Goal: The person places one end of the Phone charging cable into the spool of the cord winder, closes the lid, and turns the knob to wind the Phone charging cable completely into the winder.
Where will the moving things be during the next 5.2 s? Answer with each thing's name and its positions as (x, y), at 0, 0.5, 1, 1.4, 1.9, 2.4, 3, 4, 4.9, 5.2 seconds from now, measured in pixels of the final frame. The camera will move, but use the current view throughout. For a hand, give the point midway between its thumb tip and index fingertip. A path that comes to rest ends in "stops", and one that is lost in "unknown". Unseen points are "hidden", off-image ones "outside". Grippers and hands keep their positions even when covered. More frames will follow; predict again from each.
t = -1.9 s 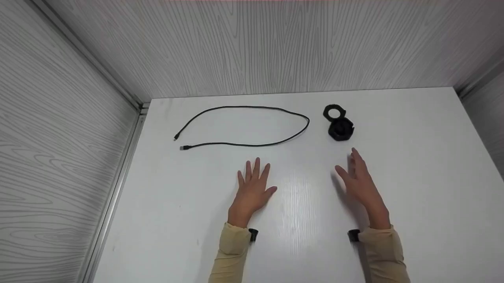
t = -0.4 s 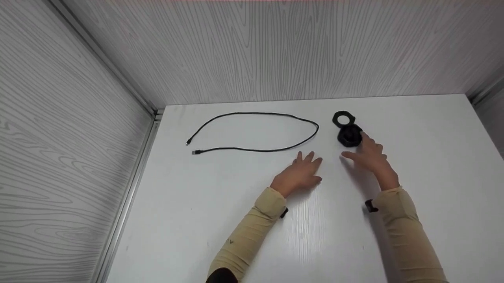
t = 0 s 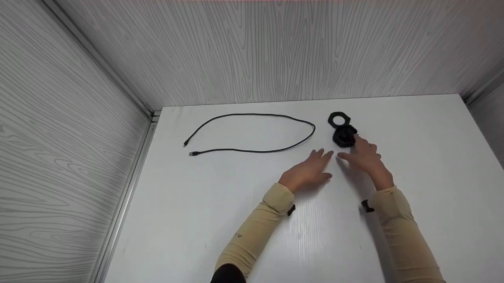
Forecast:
black cord winder with hinged lid: (343, 133) (332, 140) (327, 150) (323, 155) (320, 165) (317, 176) (312, 180) (304, 185) stops
left hand: (327, 160) (327, 154) (323, 150) (322, 153) (317, 164) (314, 174) (311, 180) (301, 187) stops
right hand: (343, 140) (334, 150) (329, 161) (324, 167) (321, 175) (316, 178) (312, 181) (302, 188) (305, 188) (305, 192)

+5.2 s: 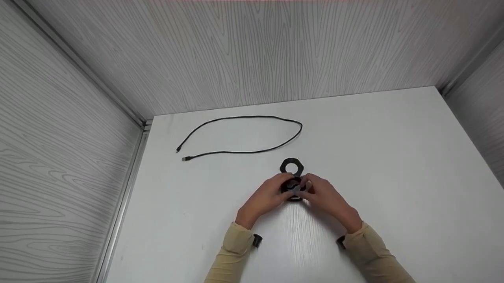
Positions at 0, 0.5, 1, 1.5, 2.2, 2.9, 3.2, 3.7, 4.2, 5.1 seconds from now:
left hand: (291, 181) (290, 181) (289, 180) (291, 180) (289, 178) (240, 152) (239, 153) (238, 152) (211, 135) (192, 135)
right hand: (295, 187) (291, 183) (291, 181) (292, 181) (292, 181) (294, 179) (298, 172) (298, 172) (299, 172) (296, 161)

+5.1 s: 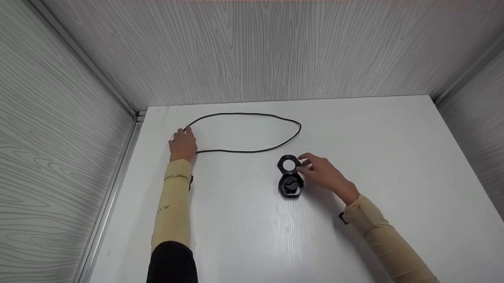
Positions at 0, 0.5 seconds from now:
right hand: (294, 160) (287, 151)

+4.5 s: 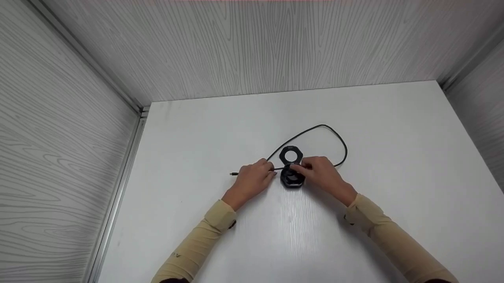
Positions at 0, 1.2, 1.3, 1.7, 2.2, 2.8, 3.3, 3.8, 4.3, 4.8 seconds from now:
black phone charging cable: (329, 127) (341, 127) (344, 128) (357, 137) (359, 135) (358, 137) (356, 138) (351, 140) (349, 145) (349, 154)
left hand: (270, 168) (257, 138) (261, 136) (270, 134) (277, 165) (268, 170) (270, 171) (280, 171) (271, 172) (265, 172)
right hand: (295, 167) (292, 170) (292, 170) (297, 171) (297, 171) (305, 171) (305, 173) (297, 171) (302, 168) (312, 168)

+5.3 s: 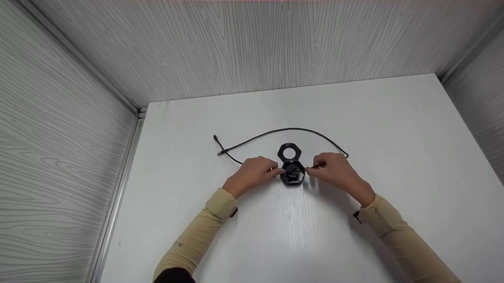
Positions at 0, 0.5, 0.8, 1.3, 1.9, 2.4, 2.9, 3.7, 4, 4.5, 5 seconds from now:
left hand: (275, 170) (275, 172) (274, 172) (275, 170) (275, 171) (274, 169) (286, 164) (289, 165) stops
right hand: (309, 168) (307, 168) (306, 167) (304, 167) (301, 166) (293, 160) (293, 164) (294, 164) (293, 165) (294, 165) (298, 166)

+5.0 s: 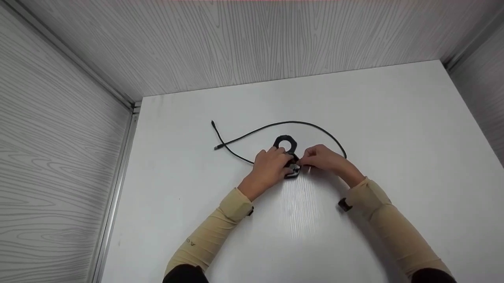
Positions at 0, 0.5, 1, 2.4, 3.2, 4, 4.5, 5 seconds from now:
left hand: (289, 161) (289, 164) (290, 165) (275, 165) (276, 167) (275, 163) (283, 158) (281, 161)

